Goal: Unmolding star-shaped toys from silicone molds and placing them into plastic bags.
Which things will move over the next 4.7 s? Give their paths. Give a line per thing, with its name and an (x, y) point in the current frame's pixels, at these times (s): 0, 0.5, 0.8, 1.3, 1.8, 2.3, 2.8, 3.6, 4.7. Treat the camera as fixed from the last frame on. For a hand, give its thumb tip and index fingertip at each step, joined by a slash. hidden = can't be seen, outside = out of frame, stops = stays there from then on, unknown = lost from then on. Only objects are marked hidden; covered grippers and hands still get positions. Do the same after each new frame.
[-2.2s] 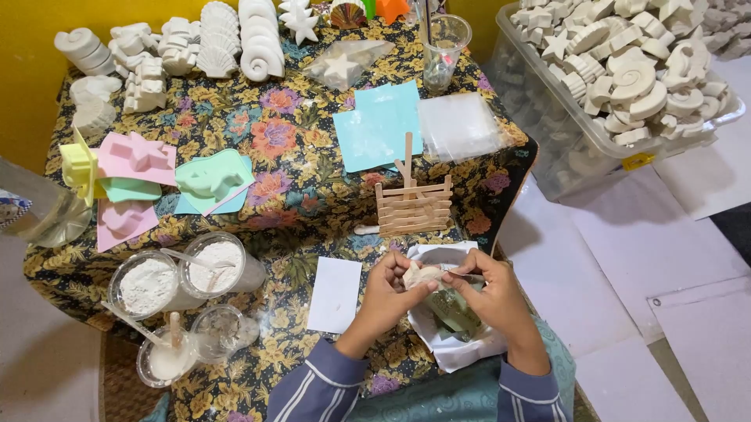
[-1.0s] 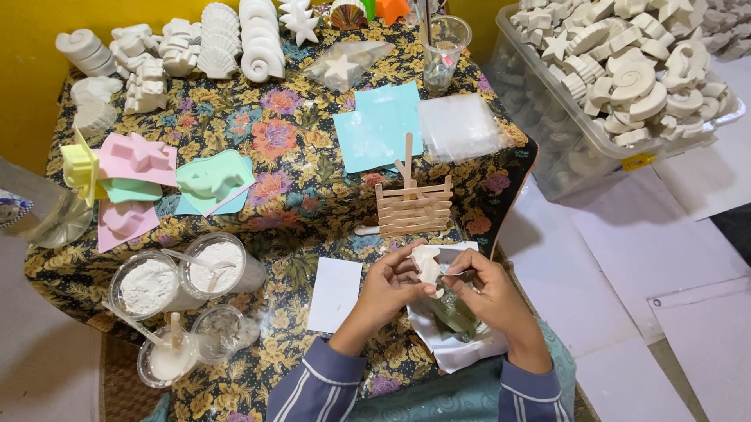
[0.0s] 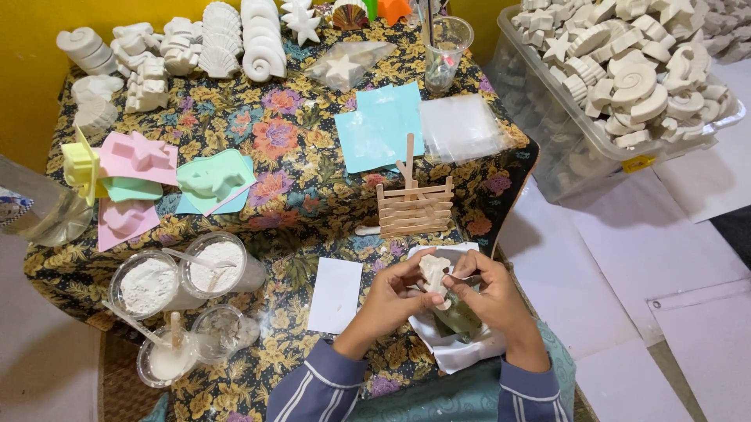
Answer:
white plaster seahorse figure: (434, 278) (438, 280) (438, 279) (441, 284) (439, 277) (435, 277) (440, 281) (442, 296) (434, 278)
small gray sandpaper piece: (460, 278) (463, 268) (464, 266) (470, 269) (473, 260) (465, 268) (468, 271) stops
left hand: (448, 300)/(435, 244) (451, 306)/(440, 249) (450, 303)/(439, 249) (458, 310)/(449, 255) (448, 297)/(441, 250) (442, 294)/(439, 255) (447, 298)/(446, 262) (449, 303)/(457, 271) (439, 288)/(437, 265)
right hand: (448, 278)/(465, 281) (448, 266)/(467, 278) (454, 258)/(468, 271) (453, 262)/(472, 273) (463, 253)/(465, 257) (450, 267)/(467, 275) (451, 269)/(470, 277) (448, 279)/(464, 282) (439, 298)/(444, 263)

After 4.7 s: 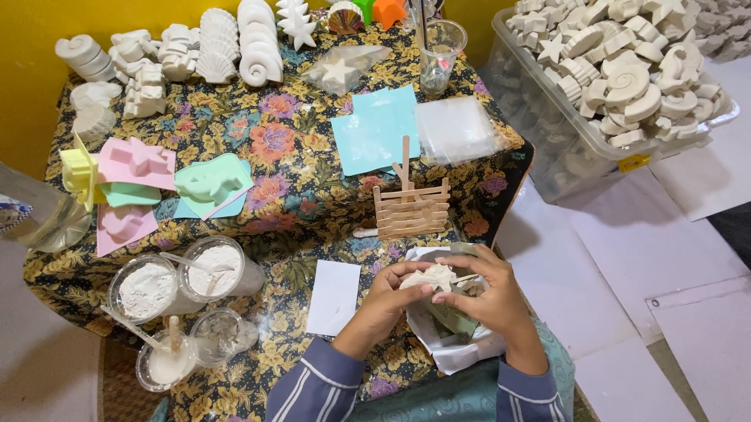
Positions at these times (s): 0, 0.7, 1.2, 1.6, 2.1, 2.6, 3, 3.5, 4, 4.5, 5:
white plaster seahorse figure: (429, 279) (421, 275) (418, 276) (419, 278) (416, 273) (420, 273) (428, 276) (430, 265) (431, 267) (432, 263) (429, 257)
small gray sandpaper piece: (466, 275) (460, 257) (453, 262) (453, 266) (459, 255) (467, 243) (457, 260) (478, 258) (456, 264) (456, 267) (448, 279)
left hand: (434, 289)/(433, 266) (435, 287)/(425, 263) (433, 286)/(424, 264) (435, 287)/(426, 265) (429, 283)/(420, 260) (430, 284)/(429, 264) (445, 316)/(435, 253) (430, 284)/(431, 257) (430, 293)/(429, 256) (426, 281)/(432, 252) (420, 279)/(424, 248)
right hand: (435, 298)/(439, 264) (461, 259)/(460, 259) (451, 265)/(452, 265) (450, 270)/(454, 267) (468, 267)/(434, 268) (454, 267)/(452, 237) (435, 285)/(435, 262) (470, 261)/(471, 244) (445, 260)/(454, 265) (446, 266)/(455, 273) (430, 272)/(443, 277)

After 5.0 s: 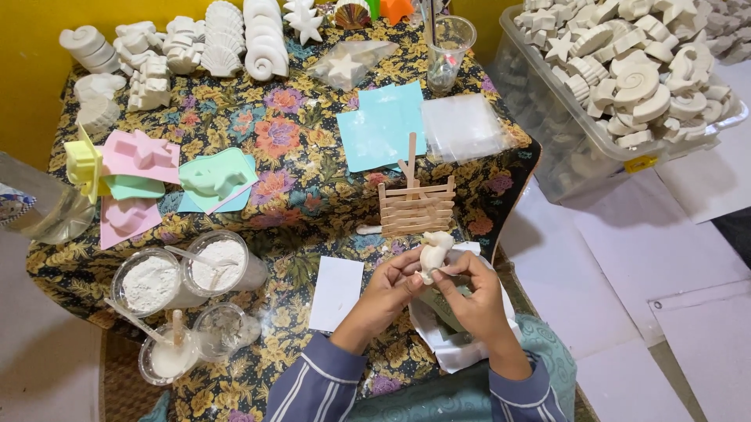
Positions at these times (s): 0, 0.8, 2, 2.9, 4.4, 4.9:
white plaster seahorse figure: (434, 254) (436, 255) (444, 268) (436, 271) (435, 272) (439, 280)
small gray sandpaper piece: (453, 277) (450, 280) (464, 273) (465, 267) (487, 261) (464, 272)
left hand: (425, 277)/(429, 246) (433, 286)/(425, 246) (443, 297)/(436, 253) (434, 288)/(435, 263) (444, 297)/(438, 269) (443, 296)/(447, 271)
right hand: (434, 270)/(448, 275) (436, 277)/(447, 280) (451, 264)/(472, 271) (459, 261)/(462, 263) (477, 251)/(481, 259) (453, 268)/(462, 274)

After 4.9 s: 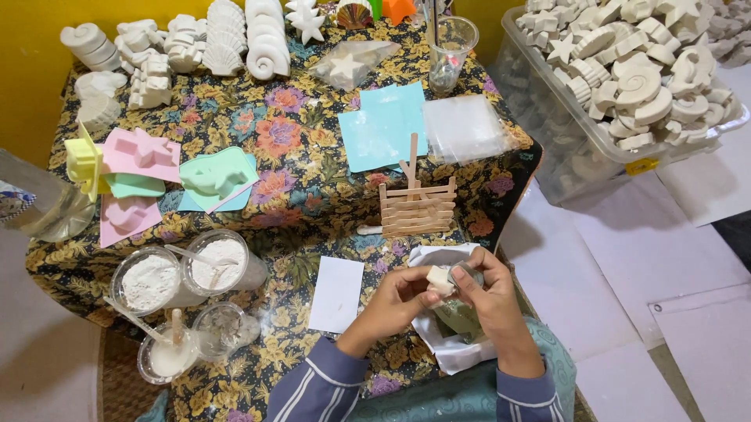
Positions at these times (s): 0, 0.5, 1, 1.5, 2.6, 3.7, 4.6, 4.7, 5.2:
white plaster seahorse figure: (441, 280) (440, 281) (437, 279) (433, 295) (433, 290) (429, 285) (422, 272) stops
small gray sandpaper piece: (466, 273) (465, 271) (479, 257) (468, 277) (460, 278) (457, 275) (448, 283) (452, 282) (455, 278)
left hand: (445, 296)/(449, 271) (439, 294)/(445, 279) (440, 297)/(443, 274) (433, 288)/(444, 279) (430, 289)/(446, 279) (423, 283)/(435, 268) stops
right hand: (455, 268)/(465, 274) (453, 268)/(472, 276) (471, 252)/(475, 260) (456, 273)/(463, 275) (447, 281)/(457, 281) (448, 278)/(456, 280) (439, 288)/(453, 285) (442, 283)/(456, 284) (443, 279)/(457, 279)

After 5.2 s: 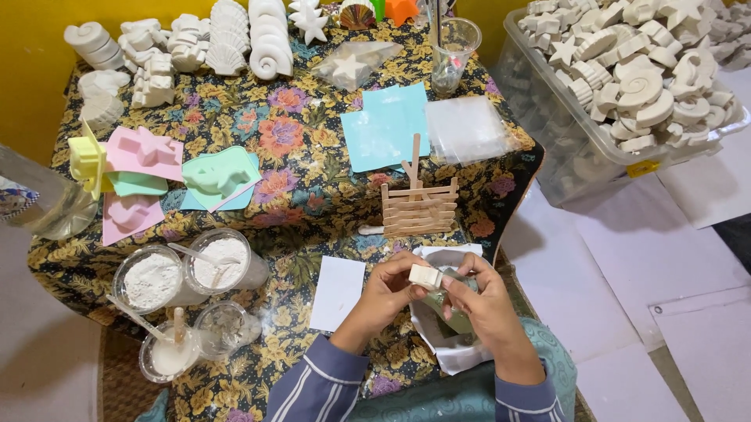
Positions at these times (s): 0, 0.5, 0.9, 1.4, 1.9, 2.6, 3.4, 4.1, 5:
white plaster seahorse figure: (425, 277) (427, 276) (426, 272) (418, 264) (417, 263) (413, 259) (415, 262) (415, 261) (403, 258)
small gray sandpaper piece: (456, 279) (458, 281) (475, 258) (454, 278) (455, 278) (455, 270) (449, 274) (447, 277) (463, 276)
left hand: (425, 288)/(431, 268) (428, 287)/(434, 270) (425, 281)/(429, 259) (412, 273)/(414, 252) (411, 271)/(414, 247) (406, 263)/(413, 247) (412, 268)/(416, 246) (411, 268)/(413, 253) (393, 262)/(401, 241)
right hand: (444, 279)/(458, 279) (444, 280)/(459, 282) (467, 255)/(472, 252) (439, 278)/(449, 280) (441, 277)/(454, 284) (443, 268)/(455, 275) (441, 274)/(454, 280) (439, 276)/(453, 282) (451, 276)/(465, 281)

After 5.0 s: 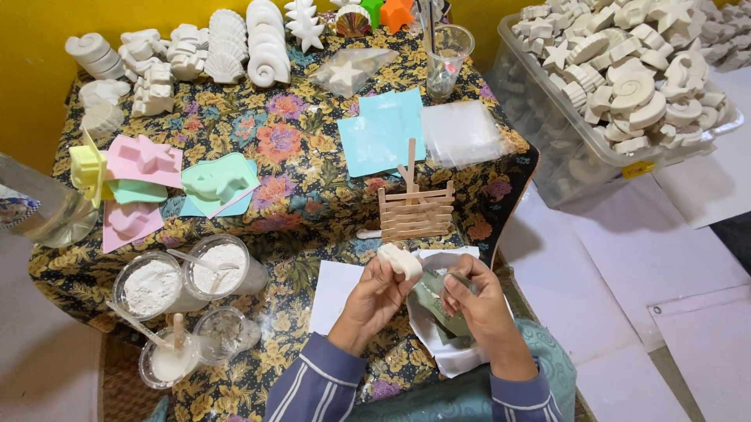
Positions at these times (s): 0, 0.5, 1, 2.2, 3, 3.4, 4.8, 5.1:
white plaster seahorse figure: (400, 261) (435, 285) (430, 280) (429, 288) (426, 279) (425, 275) (427, 273) (418, 266)
small gray sandpaper piece: (460, 279) (465, 273) (461, 274) (472, 279) (461, 278) (460, 298) (463, 276) (460, 284)
left hand: (390, 266)/(398, 245) (433, 299)/(438, 271) (430, 292)/(433, 268) (431, 301)/(436, 272) (435, 296)/(425, 250) (413, 275)/(434, 255) (429, 283)/(422, 244) (414, 273)/(414, 241)
right hand: (448, 279)/(462, 284) (456, 268)/(464, 278) (451, 271)/(466, 281) (450, 277)/(473, 283) (444, 279)/(463, 285) (438, 296)/(458, 304) (454, 277)/(460, 276) (446, 289)/(457, 288)

